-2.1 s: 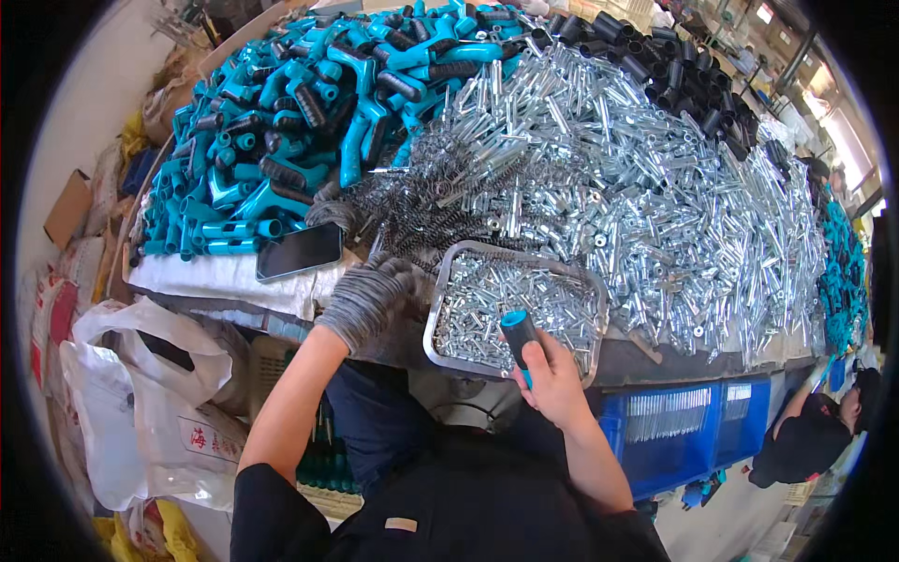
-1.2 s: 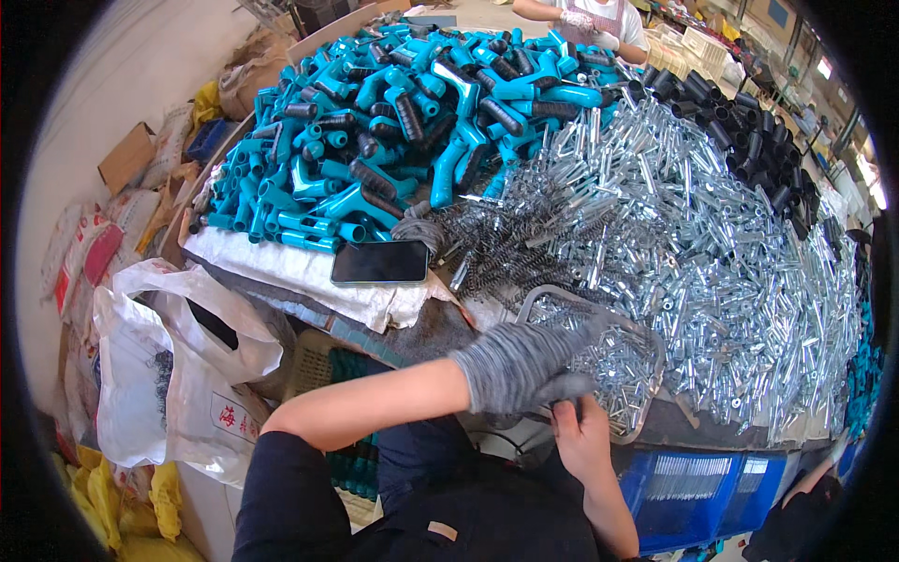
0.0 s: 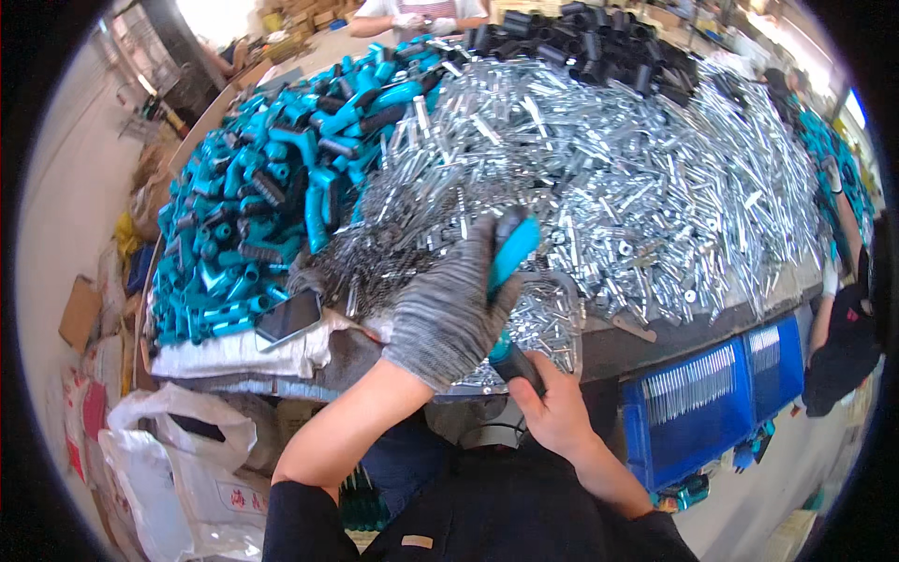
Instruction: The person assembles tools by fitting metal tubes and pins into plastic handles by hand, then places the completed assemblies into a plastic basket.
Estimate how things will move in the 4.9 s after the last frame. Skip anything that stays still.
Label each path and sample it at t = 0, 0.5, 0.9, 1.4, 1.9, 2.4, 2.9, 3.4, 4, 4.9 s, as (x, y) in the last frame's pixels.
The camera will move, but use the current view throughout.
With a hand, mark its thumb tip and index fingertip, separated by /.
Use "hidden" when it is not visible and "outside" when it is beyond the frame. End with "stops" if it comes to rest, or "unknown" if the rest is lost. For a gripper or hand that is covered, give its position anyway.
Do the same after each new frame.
teal tool barrel with black grip: (517, 368) (493, 369) (501, 373) (500, 420) (478, 417) (539, 377) (529, 366) (542, 346) (648, 324) (629, 377)
teal and black angled handle: (511, 256) (474, 287) (479, 275) (435, 337) (421, 355) (490, 297) (477, 305) (538, 231) (681, 244) (687, 377)
left hand: (508, 280)/(477, 217) (480, 292)/(455, 252) (496, 287)/(469, 234) (416, 297)/(437, 266) (442, 242)/(476, 234) (434, 248)/(466, 248) (470, 281)/(499, 273) (569, 252)/(560, 213) (550, 215)/(540, 211) (516, 381)/(510, 354)
right hand: (509, 382)/(519, 359) (492, 383)/(502, 365) (510, 365)/(481, 377) (511, 411)/(458, 420) (479, 414)/(457, 408) (544, 368)/(513, 381) (530, 361)/(510, 372) (519, 377)/(502, 358) (613, 348)/(604, 343) (598, 367)/(560, 355)

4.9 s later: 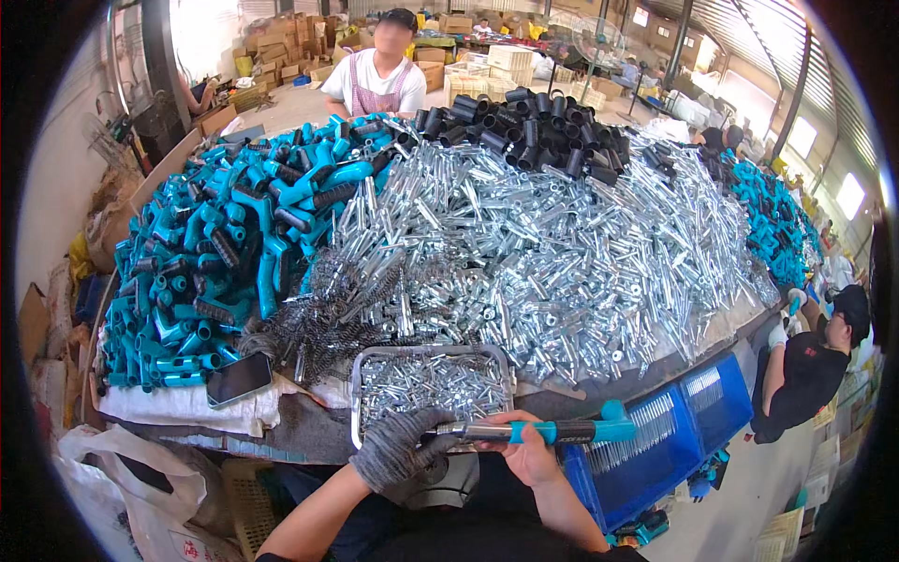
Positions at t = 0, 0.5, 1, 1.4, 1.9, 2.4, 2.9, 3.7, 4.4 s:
teal tool barrel with black grip: (559, 431) (546, 447) (550, 461) (546, 458) (547, 447) (540, 467) (555, 429) (567, 415) (567, 444)
teal and black angled handle: (615, 424) (620, 427) (630, 435) (616, 436) (627, 420) (642, 463) (609, 414) (624, 403) (628, 377)
silver metal nozzle: (447, 430) (435, 457) (431, 472) (423, 475) (422, 464) (450, 460) (446, 445) (460, 433) (474, 515)
left hand: (454, 441)/(447, 418) (424, 455)/(429, 462) (420, 469)/(431, 461) (431, 487)/(423, 461) (421, 476)/(417, 448) (451, 482)/(442, 477) (442, 460)/(434, 428) (458, 451)/(452, 399) (479, 527)/(485, 519)
right hand: (529, 425)/(492, 418) (472, 462)/(473, 440) (469, 482)/(465, 460) (471, 477)/(466, 456) (471, 471)/(468, 448) (462, 474)/(462, 449) (493, 438)/(486, 422) (502, 418)/(499, 417) (492, 485)/(497, 481)

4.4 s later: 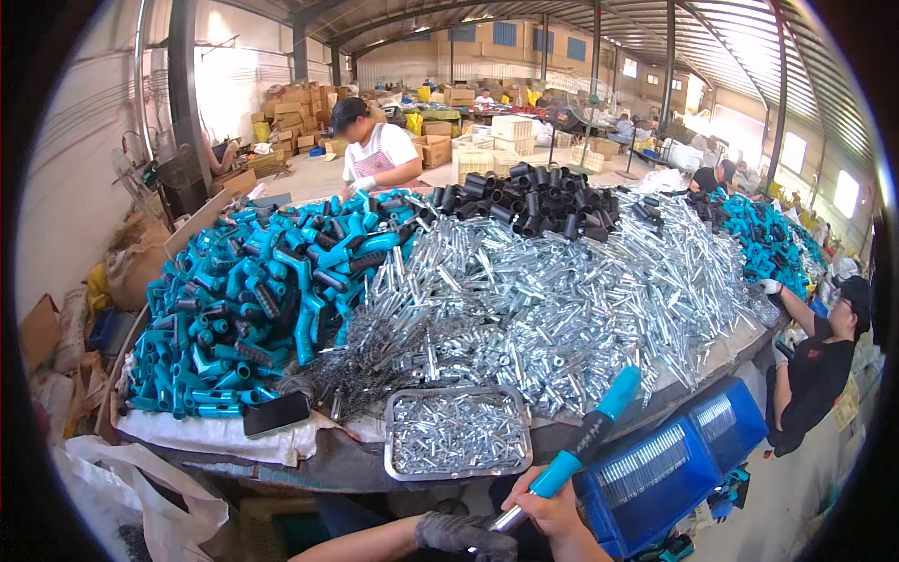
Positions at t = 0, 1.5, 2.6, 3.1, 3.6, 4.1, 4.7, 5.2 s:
teal tool barrel with black grip: (577, 451) (550, 448) (541, 491) (501, 524) (486, 513) hidden hidden (478, 526)
teal and black angled handle: (622, 389) (614, 383) (611, 454) (557, 530) (506, 519) hidden hidden hidden
silver metal nozzle: (499, 525) (487, 503) hidden hidden hidden hidden hidden hidden
left hand: (503, 537)/(509, 535) (492, 511)/(488, 508) (502, 531)/(507, 521) (475, 526)/(481, 516) (475, 485)/(477, 478) (480, 466)/(483, 461) (485, 460)/(490, 455) (489, 452)/(494, 446)
right hand: (514, 492)/(519, 489) (490, 484)/(501, 481) (487, 515)/(491, 510) (566, 490)/(540, 505) (492, 521)/(502, 515) (475, 530)/(483, 523) (460, 536)/(464, 534) (441, 509)/(444, 505)

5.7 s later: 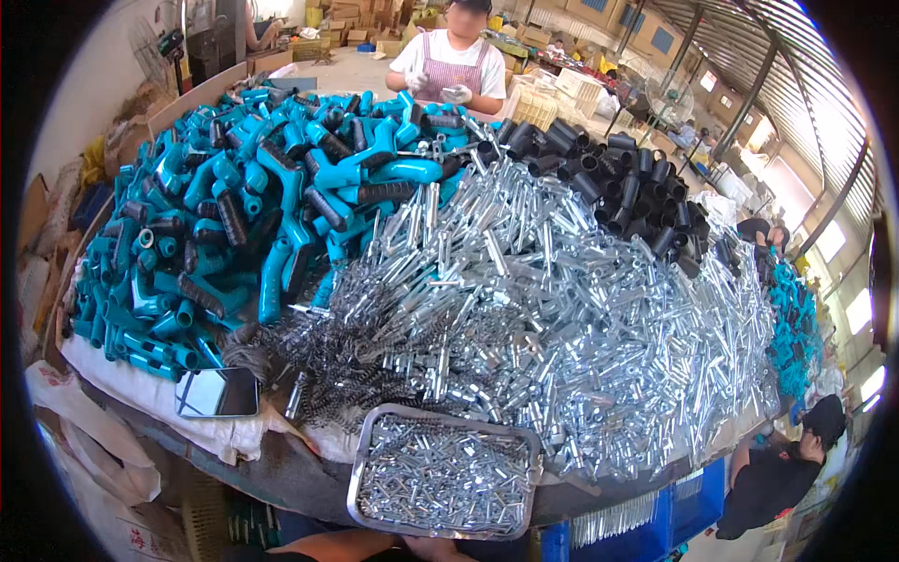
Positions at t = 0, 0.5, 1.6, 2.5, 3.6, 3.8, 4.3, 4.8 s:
silver metal tube: hidden hidden hidden hidden hidden (556, 318) (387, 473) (388, 490)
left hand: (509, 471)/(514, 462) (480, 530)/(483, 521) (224, 540)/(215, 533) (245, 552)/(227, 547) (305, 464)/(279, 437) (306, 462)/(283, 437) (394, 480)/(391, 459) (393, 496)/(394, 482)
right hand: (465, 491)/(458, 482) (492, 515)/(472, 513) (435, 504)/(429, 505) (391, 554)/(388, 538) (539, 315)/(541, 311) (556, 320)/(568, 317) (494, 331)/(504, 320) (539, 302)/(541, 304)

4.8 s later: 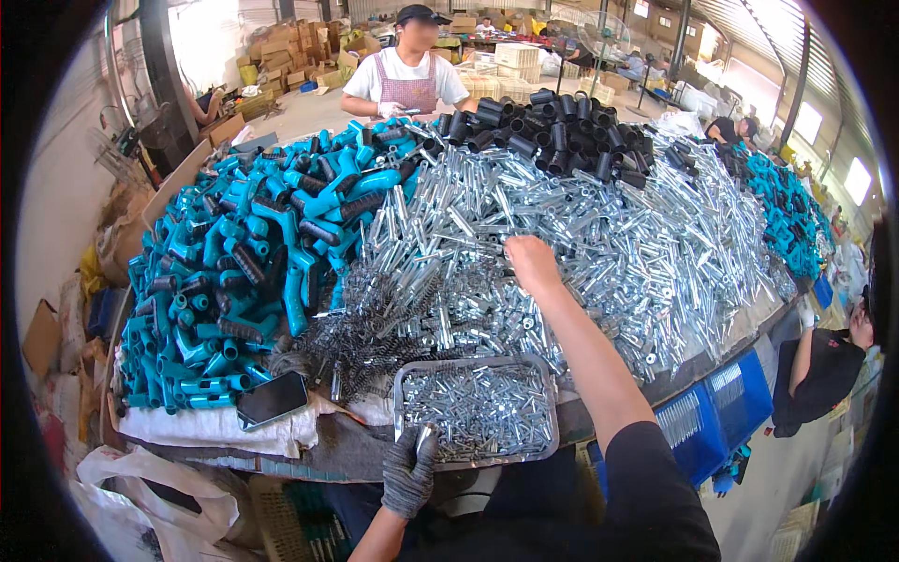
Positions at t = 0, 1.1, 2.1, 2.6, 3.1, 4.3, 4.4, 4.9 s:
silver metal tube: (426, 437) (383, 425) (370, 425) (419, 444) (490, 466) (349, 413) (350, 410) (474, 433)
short metal insert: hidden hidden (498, 207) (476, 404) (521, 453) (349, 392) (348, 391) (489, 416)
slim metal pin rod: hidden hidden hidden hidden hidden (669, 428) (685, 428) (513, 415)
left hand: (430, 440)/(429, 430) (406, 428)/(397, 407) (372, 433)/(369, 430) (420, 456)/(414, 439) (496, 480)/(481, 449) (340, 408)/(341, 412) (345, 412)/(346, 413) (489, 450)/(482, 436)
right hand: (511, 248)/(515, 250) (432, 392)/(427, 392) (485, 204)/(496, 206) (477, 415)/(466, 398) (503, 471)/(498, 453) (661, 431)/(665, 429) (679, 428)/(680, 432) (506, 426)/(499, 423)

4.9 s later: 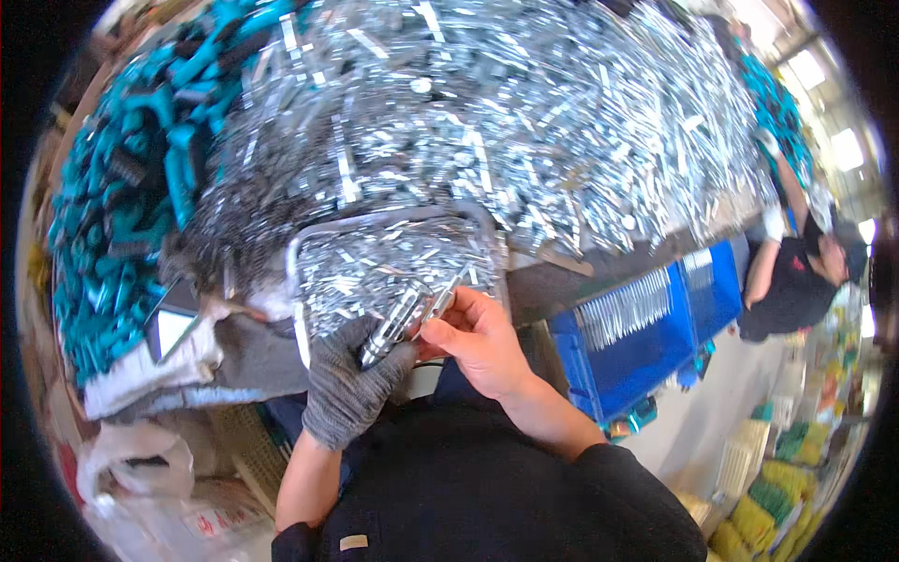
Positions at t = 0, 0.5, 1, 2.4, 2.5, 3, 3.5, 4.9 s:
silver metal tube: (389, 329) (330, 338) (333, 339) (279, 339) (277, 337) (286, 336) (278, 350) hidden
short metal insert: (409, 302) (349, 310) (348, 316) (286, 315) (284, 315) (291, 312) (290, 322) hidden
slim metal pin rod: (441, 301) (449, 271) (380, 285) (293, 300) (291, 299) (297, 295) (299, 301) hidden
teal slotted plastic sleeve: (180, 183) (180, 183) (180, 183) (180, 183) (178, 180) (177, 230) (419, 228) (401, 342)
left hand: (411, 354)/(402, 331) (331, 360)/(332, 342) (324, 363)/(328, 356) (276, 346)/(278, 332) (274, 345)/(278, 332) (283, 345)/(283, 330) (281, 367)/(283, 346) (339, 344)/(355, 341)
right hand: (432, 319)/(423, 313) (470, 247)/(452, 251) (392, 264)/(379, 271) (185, 219)/(166, 198) (168, 226)/(159, 214) (168, 236)/(174, 212) (404, 190)/(402, 179) (419, 313)/(411, 321)

